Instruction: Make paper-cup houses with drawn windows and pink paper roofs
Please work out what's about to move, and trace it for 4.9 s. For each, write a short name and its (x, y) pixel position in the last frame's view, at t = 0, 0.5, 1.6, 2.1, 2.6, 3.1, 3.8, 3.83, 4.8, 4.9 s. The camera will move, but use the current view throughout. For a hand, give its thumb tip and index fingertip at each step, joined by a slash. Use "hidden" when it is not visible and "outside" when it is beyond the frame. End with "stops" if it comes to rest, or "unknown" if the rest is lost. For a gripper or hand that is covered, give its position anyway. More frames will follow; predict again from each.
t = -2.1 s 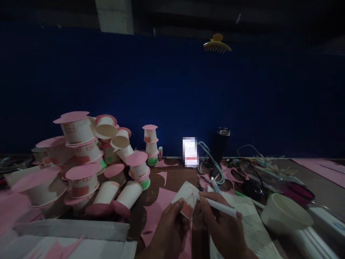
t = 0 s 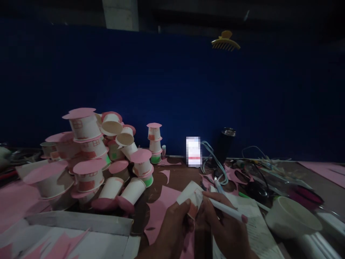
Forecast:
left hand: (190, 200)/(193, 211) (189, 198)/(191, 207) (187, 197)/(189, 205) (188, 197)/(190, 206) (190, 198)/(192, 205) (190, 198)/(192, 206) (189, 198)/(192, 206) (189, 198)/(192, 206) (190, 199)/(193, 209) (191, 200)/(193, 210)

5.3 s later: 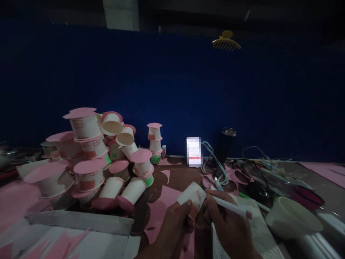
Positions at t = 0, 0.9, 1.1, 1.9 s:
left hand: (191, 200)/(193, 211) (190, 199)/(193, 208) (189, 198)/(192, 207) (187, 196)/(188, 204)

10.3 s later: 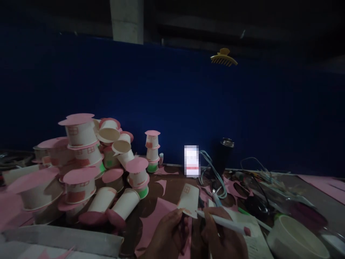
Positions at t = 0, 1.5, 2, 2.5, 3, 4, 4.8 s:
white marker with pink end: (223, 222) (220, 221) (214, 224) (210, 223) (220, 221) (209, 223) (213, 224)
left hand: (184, 211)/(183, 216) (185, 211)/(187, 215) (187, 212)/(189, 220) (187, 213)/(190, 222) (183, 212)/(187, 215) (185, 213)/(189, 216) unknown
right hand: (206, 218)/(200, 217) (203, 218)/(197, 215) (199, 221)/(195, 217) (198, 220)/(193, 217) (203, 218)/(198, 215) (197, 222)/(192, 218) (199, 223)/(196, 216)

